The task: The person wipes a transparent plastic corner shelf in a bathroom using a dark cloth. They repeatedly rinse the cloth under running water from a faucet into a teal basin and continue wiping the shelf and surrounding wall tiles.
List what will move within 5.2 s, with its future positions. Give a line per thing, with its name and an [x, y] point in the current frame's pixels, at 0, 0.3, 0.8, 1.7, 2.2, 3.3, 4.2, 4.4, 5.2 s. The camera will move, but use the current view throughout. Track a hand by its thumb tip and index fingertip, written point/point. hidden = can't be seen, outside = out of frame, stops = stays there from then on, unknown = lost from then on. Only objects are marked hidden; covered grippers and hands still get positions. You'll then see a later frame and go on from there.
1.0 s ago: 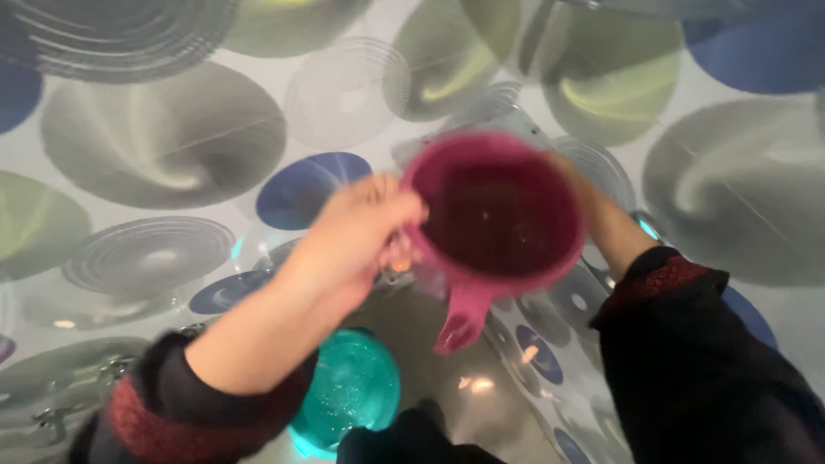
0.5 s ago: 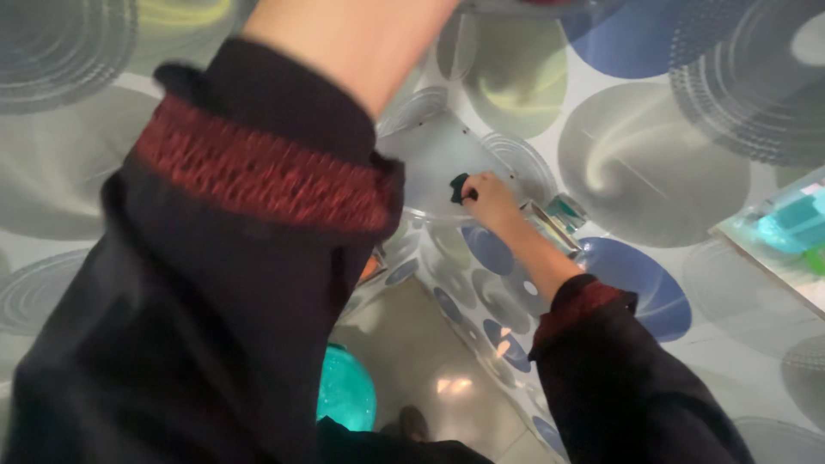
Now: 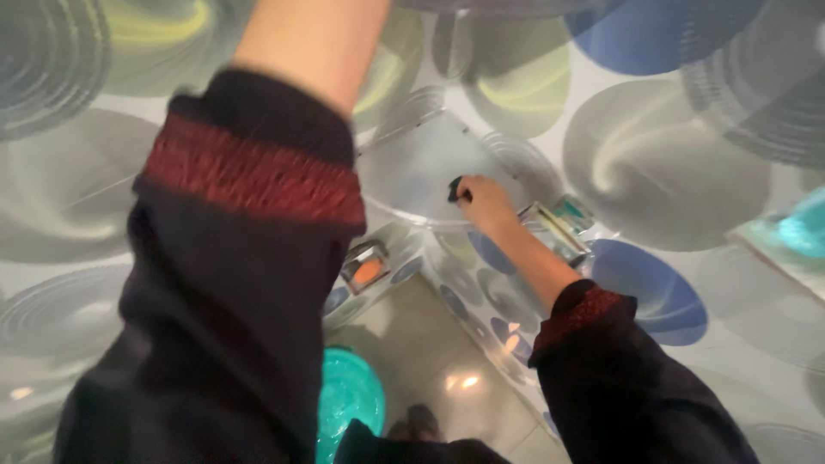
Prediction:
small dark cloth: [455, 189] [405, 170] [359, 177] [370, 190] [356, 181] [391, 198] [411, 203] [371, 189] [376, 144]
right hand: [460, 202]/[461, 194] [410, 186]/[407, 176] [371, 192]/[361, 180] [381, 198]/[371, 179] [369, 186]/[359, 171] [403, 197]/[394, 190] [424, 202]/[413, 197] [386, 191]/[378, 183] [383, 139]/[382, 131]

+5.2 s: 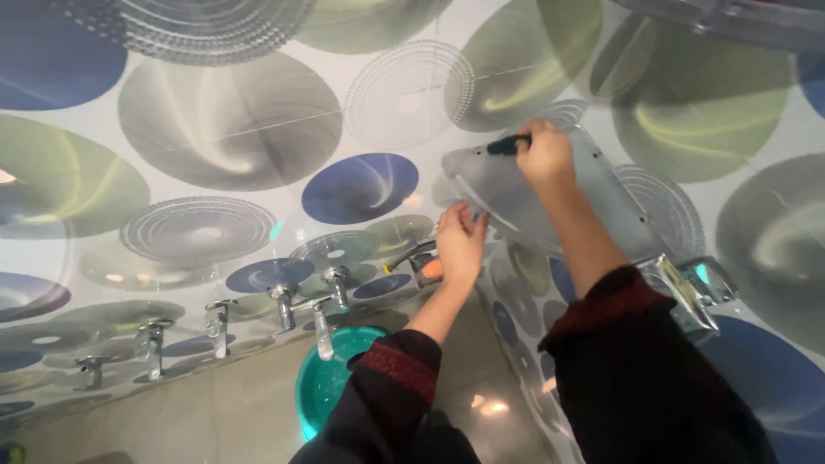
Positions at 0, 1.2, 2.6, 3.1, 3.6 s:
small dark cloth: [507, 144] [436, 178] [531, 152] [570, 176] [614, 204]
left hand: [487, 213]/[466, 200] [490, 238]/[483, 222] [494, 239]/[494, 207] [489, 235]/[491, 204] [488, 235]/[492, 198]
right hand: [517, 142]/[519, 133] [441, 182]/[435, 174] [531, 153]/[538, 142] [561, 148]/[558, 139] [622, 205]/[614, 199]

